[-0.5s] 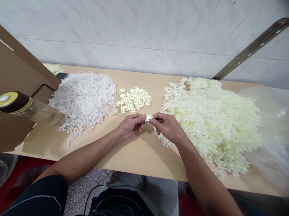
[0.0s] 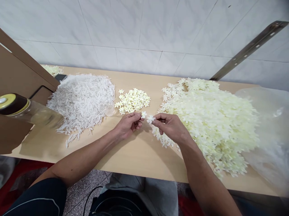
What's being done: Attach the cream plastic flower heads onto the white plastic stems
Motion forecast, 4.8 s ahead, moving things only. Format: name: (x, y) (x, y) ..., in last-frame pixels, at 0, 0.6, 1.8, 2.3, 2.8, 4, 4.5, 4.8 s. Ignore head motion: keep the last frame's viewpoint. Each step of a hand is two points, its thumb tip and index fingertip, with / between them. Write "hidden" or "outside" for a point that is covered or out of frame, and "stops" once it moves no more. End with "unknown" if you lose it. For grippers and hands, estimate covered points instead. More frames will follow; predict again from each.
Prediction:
cream plastic flower head: (144, 115) (145, 120) (145, 119) (143, 115) (143, 115) (138, 121) (139, 120) (143, 121)
left hand: (143, 114)/(140, 118) (144, 118)/(144, 117) (145, 118)/(142, 119) (143, 114)/(141, 118) (142, 114)/(141, 119) (142, 112)/(144, 119) (142, 115)/(144, 118) (145, 119)/(145, 115)
right hand: (152, 120)/(152, 123) (151, 121)/(150, 122) (151, 119)/(154, 124) (156, 120)/(156, 124) (160, 119)/(163, 126) (159, 116)/(162, 122) (177, 115)/(178, 116) (175, 117)/(174, 119)

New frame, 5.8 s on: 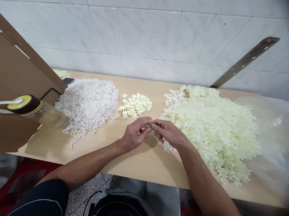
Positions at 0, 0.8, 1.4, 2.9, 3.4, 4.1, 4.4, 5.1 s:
cream plastic flower head: (149, 126) (151, 123) (149, 123) (147, 123) (145, 120) (145, 119) (145, 119) (147, 122)
cream plastic flower head: hidden hidden hidden (148, 124) (148, 124) (151, 124) (155, 127) (159, 126)
left hand: (150, 130)/(154, 121) (149, 122)/(149, 119) (149, 121)/(147, 124) (147, 119)/(145, 123) (145, 118)/(143, 121) (145, 117)/(142, 121) (145, 117)/(142, 121) (147, 120)/(145, 124)
right hand: (151, 125)/(150, 129) (154, 121)/(154, 129) (150, 123)/(150, 127) (147, 125)/(149, 127) (149, 125)/(150, 128) (152, 122)/(153, 127) (156, 120)/(160, 129) (162, 121)/(168, 132)

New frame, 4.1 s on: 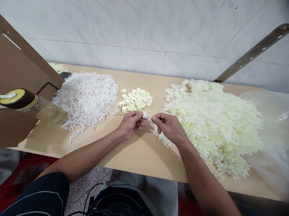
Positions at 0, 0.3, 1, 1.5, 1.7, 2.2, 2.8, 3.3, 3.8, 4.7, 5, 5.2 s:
cream plastic flower head: (151, 119) (155, 123) (159, 122) hidden hidden hidden hidden hidden hidden hidden hidden hidden
small cream plastic flower head: hidden hidden hidden hidden hidden hidden hidden hidden hidden (147, 79) (148, 108) (141, 110)
left hand: (145, 113)/(142, 116) (145, 113)/(142, 117) (148, 116)/(145, 119) (176, 131)/(172, 131) (184, 129)/(178, 124) (190, 133)/(182, 134) (157, 130)/(158, 124) (148, 134)/(151, 134) (146, 129)/(149, 131) (146, 126)/(147, 128) (142, 114)/(145, 117) (140, 110)/(142, 118)
right hand: (152, 117)/(153, 123) (156, 115)/(160, 125) (162, 116)/(169, 128) (183, 117)/(193, 130) (187, 117)/(197, 130) (196, 116)/(200, 129) (207, 113)/(201, 116) (158, 108)/(159, 113) unknown

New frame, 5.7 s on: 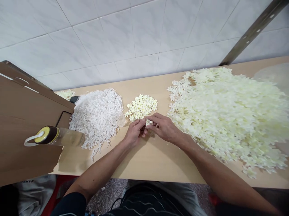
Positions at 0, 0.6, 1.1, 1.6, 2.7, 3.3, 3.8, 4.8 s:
small cream plastic flower head: (149, 122) (156, 117) (165, 94) (170, 100) (166, 90) (166, 96) (171, 96) (174, 99)
left hand: (146, 118)/(146, 126) (155, 113)/(154, 120) (162, 97)/(164, 95) (167, 95)/(163, 95) (165, 97)/(166, 83) (171, 99)/(170, 95) (165, 96)/(168, 105) (167, 95)/(169, 109)
right hand: (149, 126)/(145, 119) (158, 117)/(156, 119) (170, 96)/(163, 104) (175, 102)/(163, 105) (170, 93)/(165, 95) (173, 98)/(173, 105) (177, 99)/(171, 84) (175, 103)/(170, 91)

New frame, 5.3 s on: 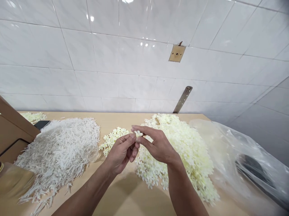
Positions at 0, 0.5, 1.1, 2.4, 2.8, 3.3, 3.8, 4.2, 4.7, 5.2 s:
small cream plastic flower head: (138, 134) (135, 134) (129, 130) (133, 129) (132, 130) (131, 132) (130, 132) (125, 130) (130, 132) (130, 133)
left hand: (135, 134)/(137, 145) (133, 133)/(136, 141) (126, 127)/(128, 134) (131, 133)/(132, 126) (131, 135)/(133, 125) (131, 131)/(136, 130) (134, 132)/(135, 131) (129, 129)/(129, 135) (130, 129)/(134, 131) (131, 130)/(134, 133)
right hand: (139, 137)/(132, 128) (137, 135)/(132, 132) (133, 132)/(126, 125) (135, 131)/(133, 128) (135, 132)/(133, 129) (133, 132)/(132, 130) (135, 134)/(134, 125) (142, 131)/(144, 120) (133, 137)/(130, 126) (133, 134)/(130, 132)

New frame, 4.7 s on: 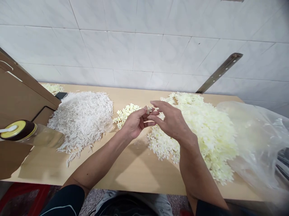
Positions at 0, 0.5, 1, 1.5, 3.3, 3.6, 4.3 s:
left hand: (148, 106)/(153, 109) (150, 107)/(153, 111) (152, 108)/(154, 115) (149, 106)/(153, 112) unknown
right hand: (152, 115)/(150, 103) (152, 111)/(149, 110) (149, 117)/(147, 109) (151, 112)/(150, 110) (106, 130)/(104, 130) (105, 132)/(103, 130) (111, 106)/(111, 107)

